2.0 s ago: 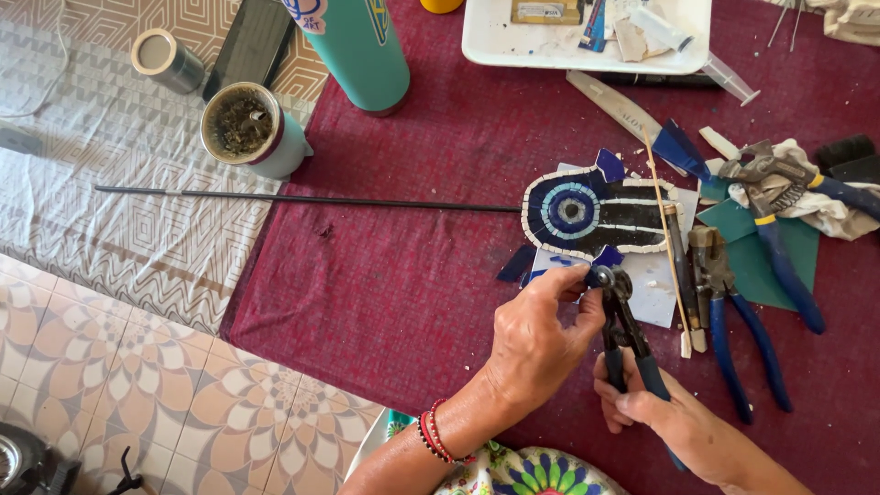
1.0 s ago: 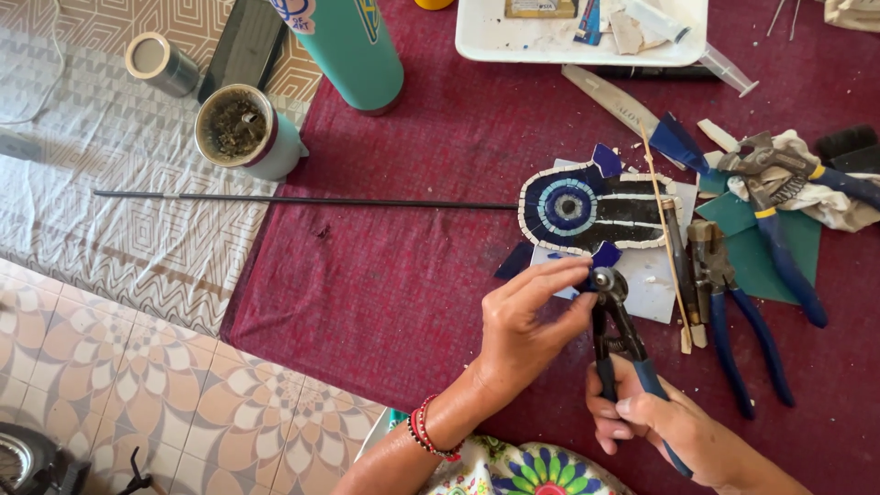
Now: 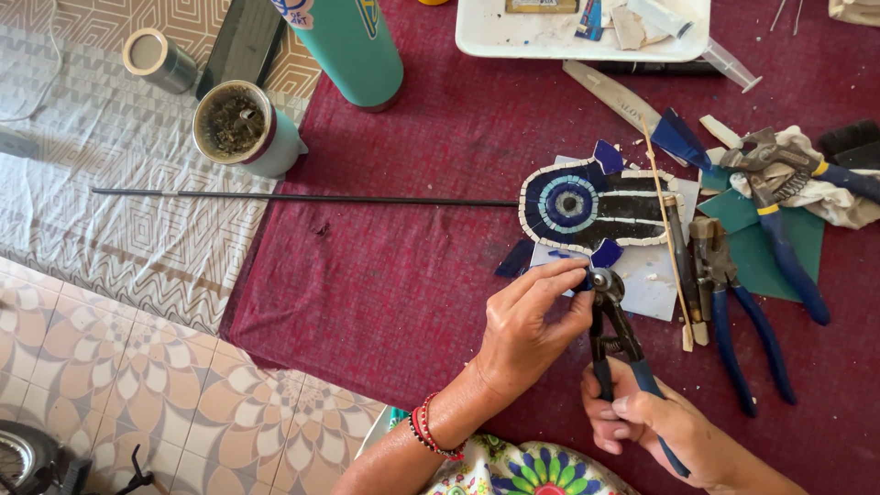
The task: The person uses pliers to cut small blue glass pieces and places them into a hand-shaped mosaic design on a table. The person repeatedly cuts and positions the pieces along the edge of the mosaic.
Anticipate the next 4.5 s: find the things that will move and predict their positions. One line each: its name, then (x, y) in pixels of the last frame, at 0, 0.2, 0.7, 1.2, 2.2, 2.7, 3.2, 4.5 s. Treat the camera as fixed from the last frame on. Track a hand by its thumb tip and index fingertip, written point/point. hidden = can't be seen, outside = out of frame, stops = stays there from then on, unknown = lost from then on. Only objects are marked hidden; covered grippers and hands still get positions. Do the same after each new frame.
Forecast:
black wheeled glass nippers with blue-grey handles: (616, 340) (615, 339) (611, 346) (613, 349) (671, 322) (618, 343) (619, 342) (619, 353)
small dark blue glass piece: (584, 282) (584, 281) (582, 289) (583, 293) (577, 292) (577, 293) (578, 294) (549, 266)
left hand: (585, 286)/(583, 274) (586, 286)/(583, 275) (585, 293)/(583, 281) (586, 300)/(583, 288) (573, 306)/(576, 283) (575, 308)/(575, 289) (580, 310)/(582, 290) (546, 276)/(550, 257)
right hand: (616, 405)/(592, 400) (616, 404)/(593, 402) (600, 413)/(603, 408) (604, 420)/(604, 413) (647, 386)/(634, 378) (628, 411)/(592, 398) (624, 402)/(604, 400) (646, 402)/(657, 335)

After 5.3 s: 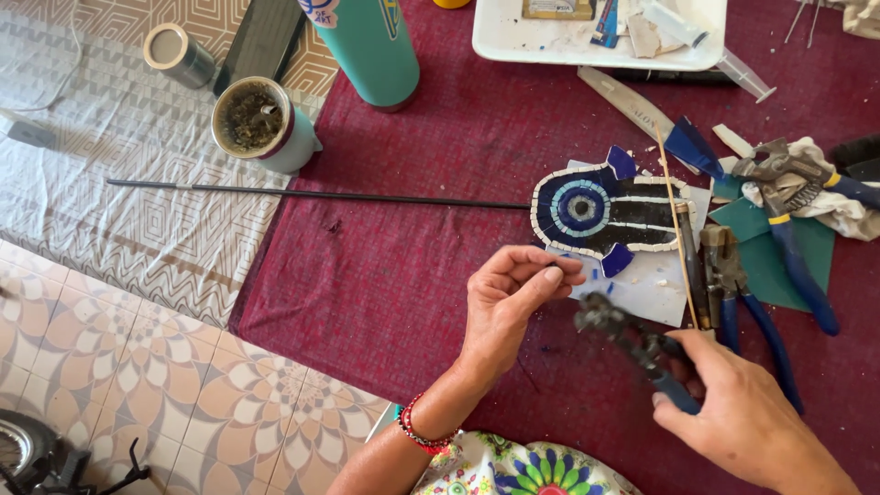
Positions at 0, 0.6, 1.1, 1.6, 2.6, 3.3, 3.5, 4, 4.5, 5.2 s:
black wheeled glass nippers with blue-grey handles: (642, 351) (673, 331) (642, 345) (637, 346) (624, 350) (633, 356) (613, 356) (603, 352) (600, 360) (600, 360)
small dark blue glass piece: (555, 268) (580, 292) (585, 293) (594, 293) (587, 294) (565, 267) (566, 264) (570, 267) (602, 305) (604, 242)
left hand: (556, 272)/(555, 266) (583, 303)/(577, 290) (587, 309)/(580, 290) (592, 299)/(591, 287) (583, 301)/(582, 289) (551, 271)/(564, 258) (556, 271)/(565, 255) (564, 275)/(559, 270) (588, 291)/(585, 292) (576, 270)/(586, 255)
right hand: (661, 402)/(659, 351) (674, 390)/(660, 383) (656, 407)/(622, 395) (657, 426)/(623, 398) (631, 408)/(609, 406) (641, 407)/(646, 366) (626, 404)/(644, 345) (595, 385)/(647, 315) (622, 330)/(618, 311) (608, 254)/(611, 244)

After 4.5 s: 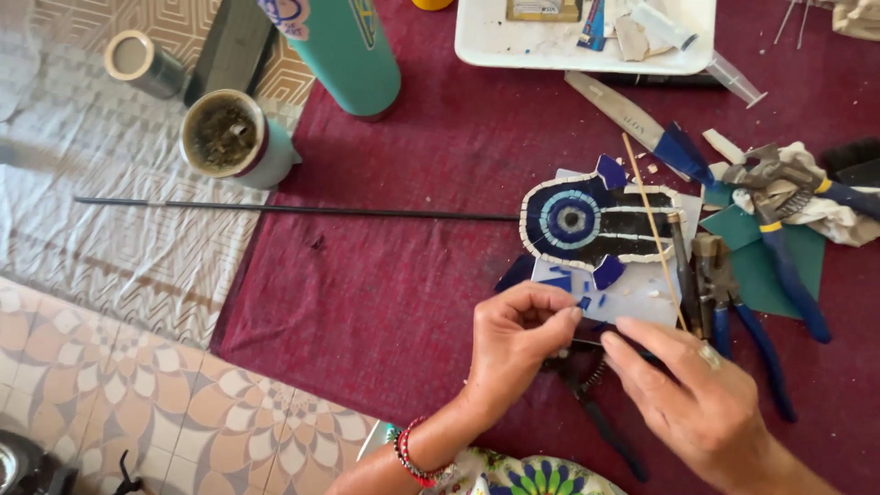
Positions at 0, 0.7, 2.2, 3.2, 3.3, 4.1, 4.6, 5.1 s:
black wheeled glass nippers with blue-grey handles: (587, 381) (587, 381) (587, 381) (587, 381) (587, 381) (598, 369) (648, 331) (613, 355)
small dark blue glass piece: (591, 327) (592, 258) (578, 234) (579, 263) (584, 267) (555, 279) (550, 282) (568, 303)
left hand: (576, 310)/(574, 311) (564, 288)/(574, 272) (574, 300)/(583, 289) (584, 284)/(582, 261) (582, 283)/(583, 263) (555, 287)/(542, 264) (548, 286)/(555, 276) (566, 309)/(559, 307)
right hand: (612, 355)/(607, 336) (596, 271)/(599, 261) (581, 248)/(596, 200) (594, 268)/(637, 213) (595, 271)/(640, 217) (631, 450)/(654, 338) (645, 396)/(626, 377) (621, 435)/(596, 414)

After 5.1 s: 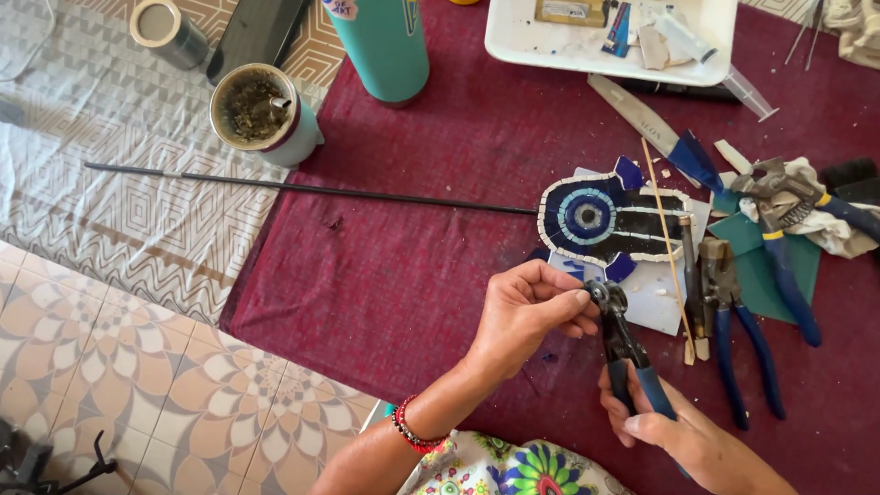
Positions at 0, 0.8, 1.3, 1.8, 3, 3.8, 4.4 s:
black wheeled glass nippers with blue-grey handles: (622, 344) (612, 362) (611, 356) (625, 351) (609, 357) (625, 350) (616, 353)
left hand: (585, 294)/(577, 293) (581, 309)/(570, 310) (573, 309)/(570, 304) (577, 308)/(575, 304) (578, 306)/(568, 305) (580, 301)/(587, 291) (583, 314)/(570, 306)
right hand: (626, 418)/(602, 398) (622, 431)/(595, 419) (620, 431)/(605, 417) (632, 426)/(605, 411) (612, 426)/(587, 413) (630, 433)/(601, 404) (620, 443)/(590, 400)

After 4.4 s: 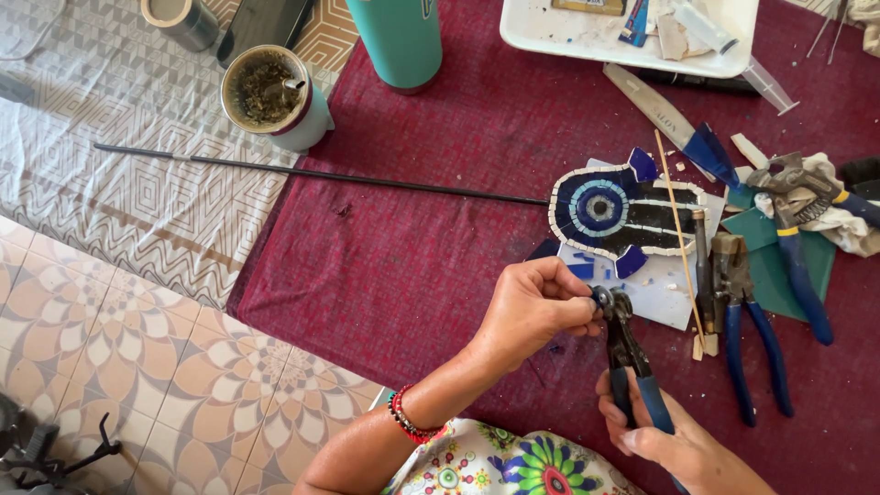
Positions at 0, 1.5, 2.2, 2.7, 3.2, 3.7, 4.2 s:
black wheeled glass nippers with blue-grey handles: (623, 348) (612, 362) (611, 364) (616, 365) (613, 365) stops
left hand: (592, 307)/(580, 299) (581, 316)/(594, 298) (586, 316)/(596, 305) (580, 321)/(594, 283) (582, 320)/(589, 299) (585, 320)/(588, 304) (581, 318)/(601, 299)
right hand: (625, 437)/(596, 394) (610, 444)/(577, 412) (610, 444)/(587, 421) (619, 448)/(588, 423) (621, 449)/(574, 413) (606, 450)/(587, 424) (604, 444)/(581, 421)

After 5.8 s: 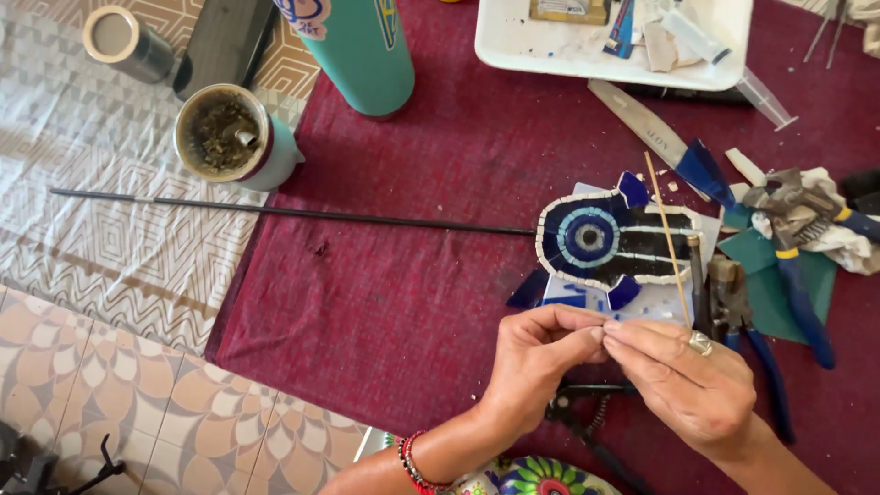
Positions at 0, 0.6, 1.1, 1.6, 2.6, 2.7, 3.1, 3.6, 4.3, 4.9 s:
black wheeled glass nippers with blue-grey handles: (595, 412) (595, 412) (595, 412) (595, 412) (595, 412) (595, 412) (595, 412) (595, 412) (595, 412) (636, 392)
small dark blue glass piece: (604, 330) (605, 258) (595, 256) (599, 257) (601, 256) (601, 256) (599, 260) (600, 266) (589, 306) (570, 302)
left hand: (603, 332)/(608, 327) (550, 305)/(567, 293) (555, 310)/(570, 299) (555, 309)/(573, 300) (561, 310)/(578, 308) (561, 310)/(579, 305) (558, 307)/(576, 300) (555, 307)/(571, 296) (594, 315)/(585, 303) (567, 308)/(561, 303)
right hand: (610, 344)/(607, 339) (608, 267)/(608, 264) (599, 263)/(602, 245) (604, 266)/(644, 217) (603, 268)/(649, 219) (606, 268)/(641, 219) (605, 263)/(635, 219) (602, 266)/(622, 229) (619, 491)/(642, 372) (666, 442)/(661, 374)

